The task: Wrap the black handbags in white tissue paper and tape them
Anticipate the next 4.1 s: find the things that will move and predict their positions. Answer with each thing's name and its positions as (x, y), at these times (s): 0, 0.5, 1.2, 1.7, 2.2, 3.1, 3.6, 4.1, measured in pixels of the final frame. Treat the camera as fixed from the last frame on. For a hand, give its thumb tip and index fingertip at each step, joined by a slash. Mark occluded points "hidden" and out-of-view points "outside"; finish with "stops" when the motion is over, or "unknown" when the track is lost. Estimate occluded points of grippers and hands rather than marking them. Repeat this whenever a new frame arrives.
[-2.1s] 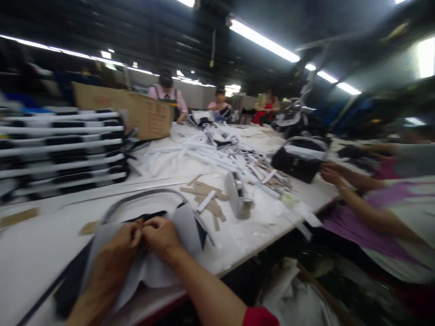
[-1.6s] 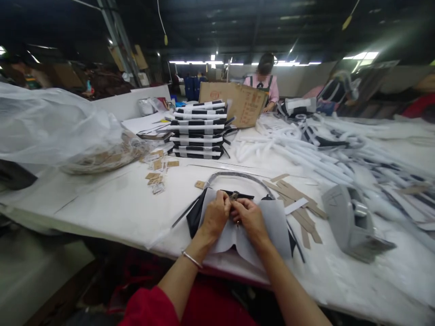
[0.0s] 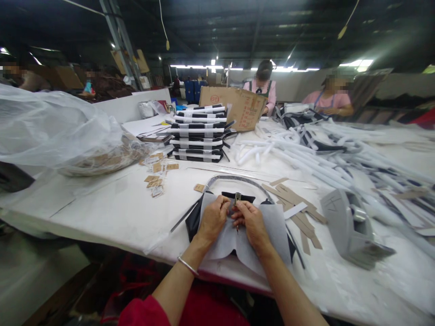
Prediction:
white tissue paper sheet: (243, 232) (239, 228) (239, 226) (236, 225) (237, 225) (234, 223) (243, 225) (239, 223)
left hand: (228, 202)/(229, 205) (174, 215)/(175, 222) (146, 201)/(145, 201) (237, 257)/(244, 243) (237, 248)/(240, 242) (244, 250)/(242, 243) (235, 218)/(237, 219) (237, 216)/(233, 203)
right hand: (237, 201)/(235, 205) (240, 201)/(239, 207) (238, 202)/(238, 208) (237, 202)/(238, 207) (235, 200)/(237, 205) (239, 214)/(237, 219) (242, 190)/(240, 197) (238, 209)/(238, 209)

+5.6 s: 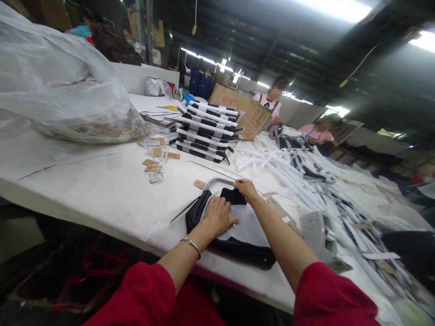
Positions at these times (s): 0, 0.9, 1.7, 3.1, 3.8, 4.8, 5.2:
white tissue paper sheet: (239, 223) (235, 223) (228, 217) (237, 233) (231, 232) (232, 227) (232, 227)
left hand: (238, 219)/(227, 208) (226, 201)/(224, 198) (232, 201)/(227, 193) (234, 226)/(242, 228) (225, 216)/(229, 209) (223, 200)/(216, 201) (223, 201)/(217, 202)
right hand: (231, 179)/(232, 184) (232, 210)/(233, 209) (230, 211)/(235, 213) (243, 224)/(239, 225) (236, 234)/(232, 229) (241, 234)/(238, 227) (240, 236)/(237, 228)

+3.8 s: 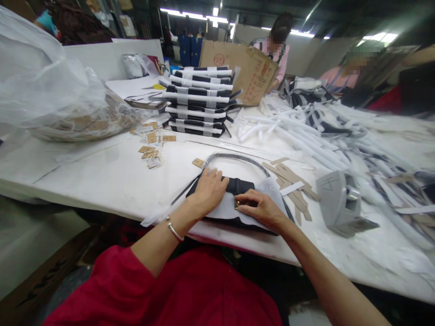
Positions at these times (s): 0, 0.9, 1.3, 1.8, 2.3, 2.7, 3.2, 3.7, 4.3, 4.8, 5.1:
black handbag with gold clasp: (236, 200) (241, 200) (244, 201) (245, 204) (238, 203) (233, 201) (234, 199) (236, 201) (237, 201) (240, 190) (240, 190)
white tissue paper sheet: (235, 205) (235, 199) (235, 199) (238, 205) (236, 205) (234, 203) (235, 202) (236, 202) (238, 202) (243, 189) (243, 189)
left hand: (226, 190)/(230, 183) (224, 174)/(217, 177) (224, 175)/(219, 177) (236, 210)/(236, 210) (240, 226)/(240, 215) (239, 231)/(240, 213) (240, 229)/(241, 212) (240, 230)/(240, 215) (237, 230)/(241, 212) (222, 212)/(233, 201) (220, 215)/(230, 200)
right hand: (239, 207)/(234, 202) (243, 206)/(240, 199) (242, 207)/(239, 200) (239, 208)/(237, 202) (241, 207)/(235, 205) (238, 203)/(238, 210) (239, 205)/(235, 203) (241, 204)/(234, 206) (240, 203)/(239, 205) (253, 220)/(246, 202) (262, 208)/(251, 199)

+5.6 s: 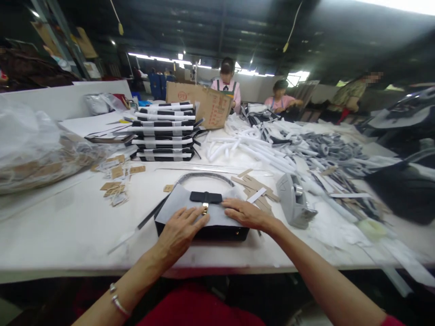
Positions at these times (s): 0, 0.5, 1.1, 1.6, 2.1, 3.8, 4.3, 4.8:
left hand: (191, 224)/(209, 217) (196, 226)/(207, 215) (198, 229)/(209, 216) (200, 230)/(208, 215) (197, 228)/(207, 216) unknown
right hand: (223, 211)/(218, 206) (226, 206)/(221, 198) (221, 225)/(220, 205) (220, 236)/(216, 212) (222, 228)/(221, 205) (287, 158)/(285, 159) unknown

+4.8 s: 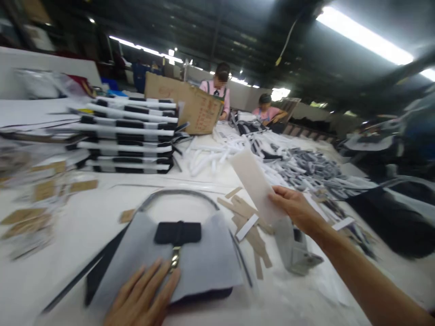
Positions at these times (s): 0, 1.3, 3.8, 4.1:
white foam strip: (257, 187) (175, 272) hidden hidden
white foam strip: hidden hidden (274, 179) (291, 157)
left hand: (162, 295)/(181, 276) (150, 315)/(165, 291) unknown
right hand: (269, 193)/(261, 191) (198, 297)/(178, 286) (277, 178)/(275, 176) (309, 184)/(302, 182)

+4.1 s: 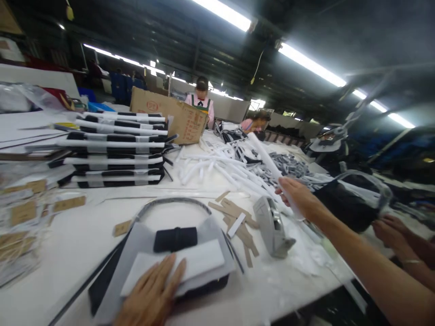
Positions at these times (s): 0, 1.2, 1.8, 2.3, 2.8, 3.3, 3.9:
black handbag with gold clasp: (170, 261) (183, 245) (183, 249) (182, 251) (181, 246) (182, 241) (177, 234)
white tissue paper sheet: (169, 260) (183, 251) (183, 253) (183, 253) (182, 253) (182, 247) (178, 237)
white foam strip: hidden (185, 265) (183, 267) (185, 266) (183, 273) (185, 264) (180, 251)
white foam strip: (266, 160) (194, 307) (190, 293) (180, 321) (179, 309) hidden hidden
right hand: (281, 180)/(277, 180) (162, 316)/outside (215, 285)/(210, 289) (198, 325)/(196, 313) (205, 290)/(192, 278) (194, 298)/(192, 267) (197, 259)/(191, 249)

